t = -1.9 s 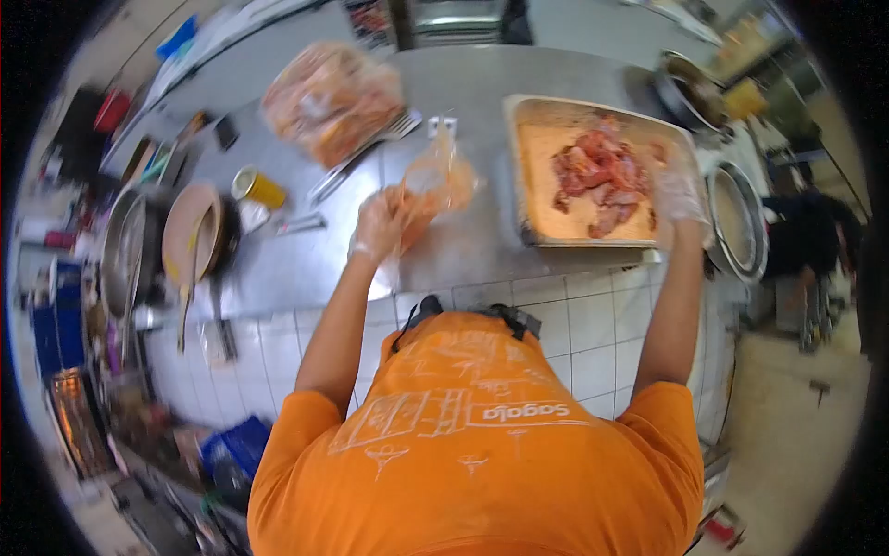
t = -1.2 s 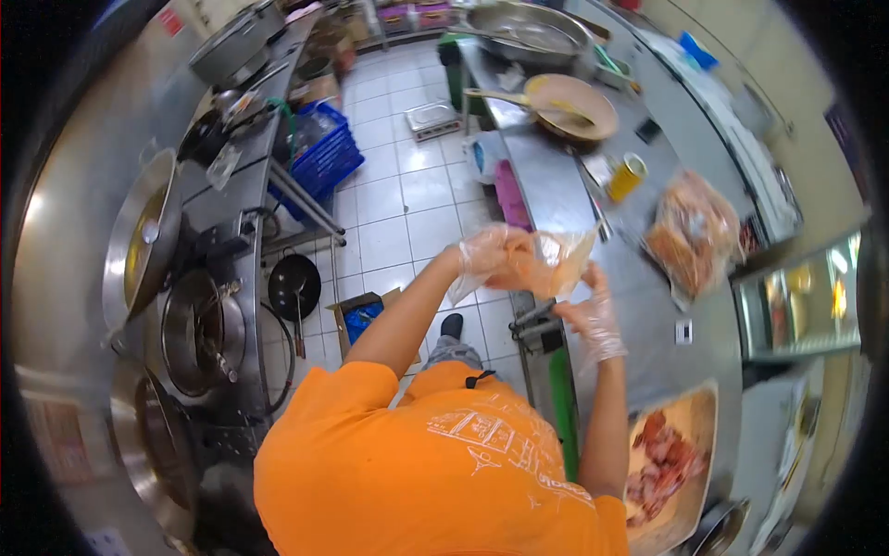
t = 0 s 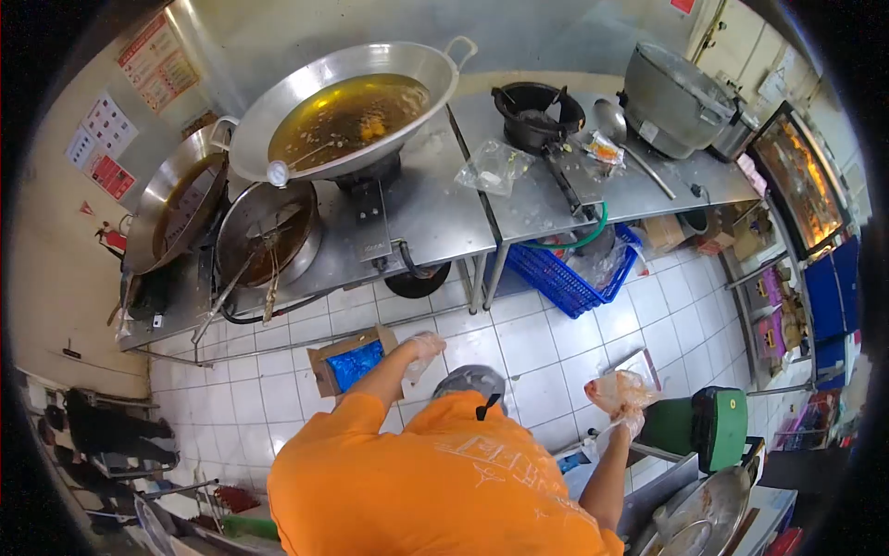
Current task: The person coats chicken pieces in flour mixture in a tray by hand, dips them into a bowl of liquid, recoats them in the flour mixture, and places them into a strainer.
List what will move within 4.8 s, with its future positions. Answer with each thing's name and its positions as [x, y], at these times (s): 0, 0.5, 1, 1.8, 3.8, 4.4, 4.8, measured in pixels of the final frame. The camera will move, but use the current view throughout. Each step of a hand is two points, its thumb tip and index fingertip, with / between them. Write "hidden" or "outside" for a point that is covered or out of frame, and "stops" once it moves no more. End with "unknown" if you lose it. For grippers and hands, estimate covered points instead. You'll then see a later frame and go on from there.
small clear plastic bag: [618, 392] [674, 409] [708, 423] [730, 387] hidden hidden hidden
green trash bin lid: [728, 427] [728, 427] [728, 427] [723, 434] [761, 417] hidden hidden
long-handled mesh skimmer: [703, 537] [703, 537] [703, 537] [703, 537] [692, 536] outside [413, 24]
left hand: [442, 351]/[441, 349] [643, 302]/[634, 305] [699, 358]/[692, 359] [729, 404]/[721, 402] [778, 422]/[784, 425] unknown
right hand: [624, 398]/[625, 397] [671, 421]/[667, 422] [703, 432]/[701, 435] [730, 381]/[726, 377] [672, 474]/[667, 477] [668, 456]/[660, 452] [580, 154]/[575, 153]

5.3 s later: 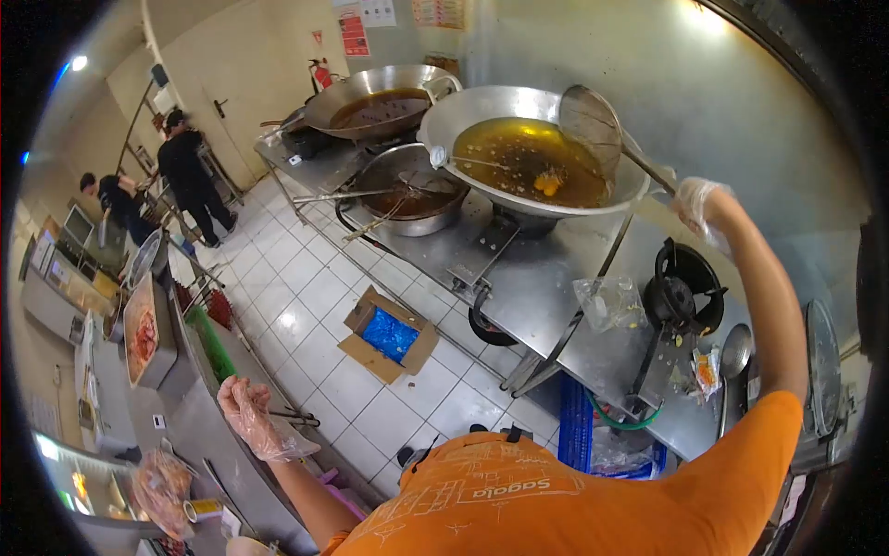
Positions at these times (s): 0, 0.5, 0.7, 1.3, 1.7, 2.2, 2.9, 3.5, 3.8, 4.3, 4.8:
long-handled mesh skimmer: [589, 128] [494, 156] [462, 150] [493, 153] [511, 155] [485, 145] [452, 126] [409, 65] [305, 64] [241, 87] [231, 73]
bunch of golden fried nuggets: [547, 182] [547, 182] [522, 181] [530, 175] [539, 168] [530, 159] [495, 143] [424, 79] [323, 68] [300, 82] [306, 63]
left hand: [236, 384]/[233, 378] [219, 282]/[219, 278] [230, 259]/[231, 256] [260, 279]/[260, 276] [267, 308]/[266, 306] [243, 286]/[245, 286] [232, 237]/[235, 238] [231, 239]/[234, 241] [211, 222]/[214, 223] [182, 216]/[185, 219] [183, 218]/[185, 221]
right hand: [684, 203]/[691, 208] [636, 229]/[643, 239] [576, 228]/[578, 242] [605, 257]/[602, 277] [626, 266]/[618, 283] [545, 238]/[542, 254] [514, 193]/[509, 204] [458, 99]/[470, 106] [313, 95]/[328, 87] [290, 91]/[293, 97] [302, 65]/[300, 64]

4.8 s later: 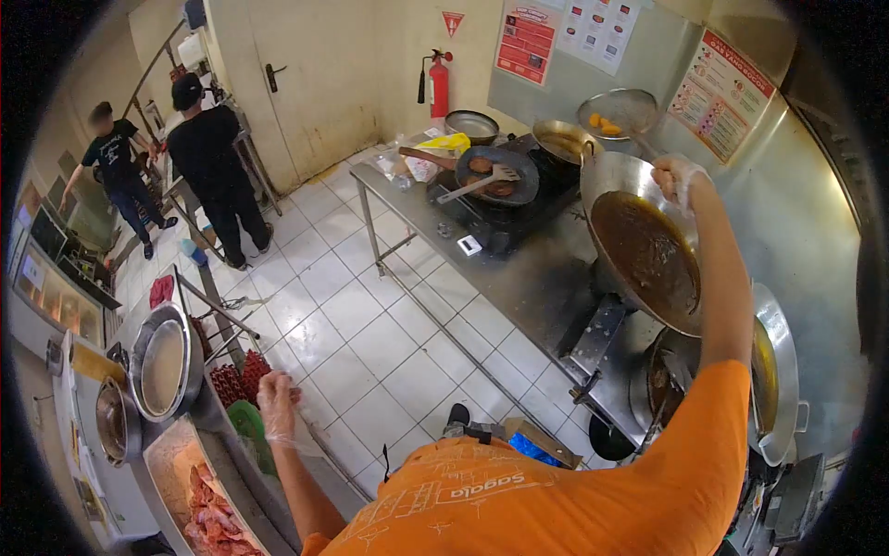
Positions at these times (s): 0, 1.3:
long-handled mesh skimmer: [618, 114] [599, 80]
bunch of golden fried nuggets: [604, 125] [497, 91]
left hand: [282, 377]/[283, 375] [375, 80]/[377, 79]

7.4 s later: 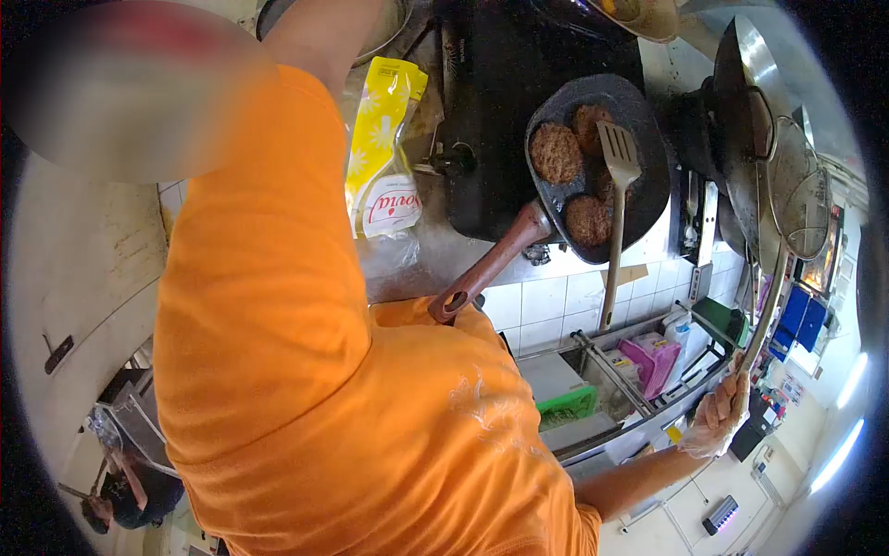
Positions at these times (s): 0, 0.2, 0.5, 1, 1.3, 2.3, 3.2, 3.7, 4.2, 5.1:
long-handled mesh skimmer: hidden hidden [843, 254] [834, 270] [822, 328] [775, 419] hidden hidden hidden hidden

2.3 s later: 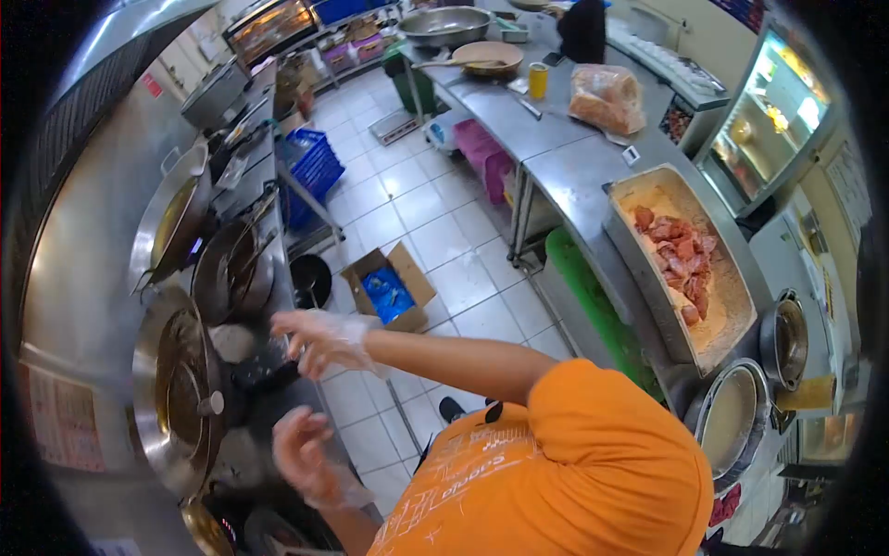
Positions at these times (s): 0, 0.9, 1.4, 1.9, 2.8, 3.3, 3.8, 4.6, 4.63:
pile of raw chicken pieces: [679, 259] [679, 259] [679, 259] [679, 259] [684, 262] [704, 243] [692, 244] stops
left hand: [314, 447]/[302, 418] [578, 228]/[581, 221] [655, 186]/[657, 173] [644, 184]/[647, 167] [674, 258]/[673, 257] [691, 238]/[683, 228] [687, 253]/[670, 225] [667, 244]/[655, 219] [664, 245]/[653, 221]
right hand: [280, 323]/[283, 340] [641, 172]/[627, 166] [725, 269]/[723, 282] [711, 252]/[707, 259] [695, 275]/[689, 285] [718, 249]/[718, 258] [683, 262]/[675, 277] stops

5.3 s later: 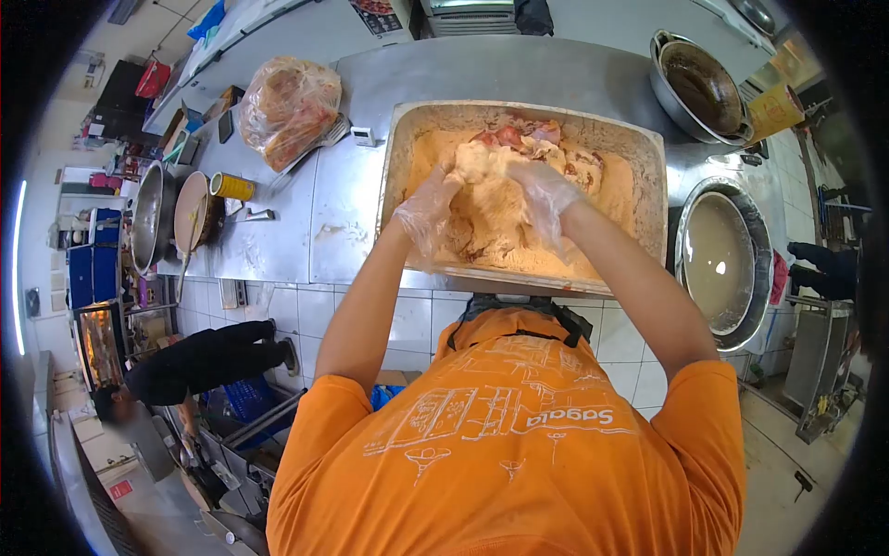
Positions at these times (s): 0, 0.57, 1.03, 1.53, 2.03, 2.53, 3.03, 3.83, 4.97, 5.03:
pile of raw chicken pieces: [503, 181] [507, 174] [503, 175] [512, 181] [516, 186] [533, 184] [530, 192] [499, 187] [488, 188] [488, 188]
left hand: [465, 186]/[459, 166] [490, 215]/[466, 195] [484, 187]/[453, 147] [477, 169]/[458, 146] [511, 181]/[491, 160] [517, 167]/[513, 147] [554, 150]/[554, 143] [494, 161]/[481, 163] [516, 194]/[508, 178] [513, 196]/[506, 179]
right hand: [503, 165]/[508, 171] [498, 194]/[516, 205] [517, 152]/[527, 164] [598, 181]/[604, 191] [534, 185]/[529, 195] [591, 149]/[590, 151] [562, 157]/[563, 164] [494, 161]/[506, 161] [525, 163]/[536, 169] [530, 162]/[539, 168]

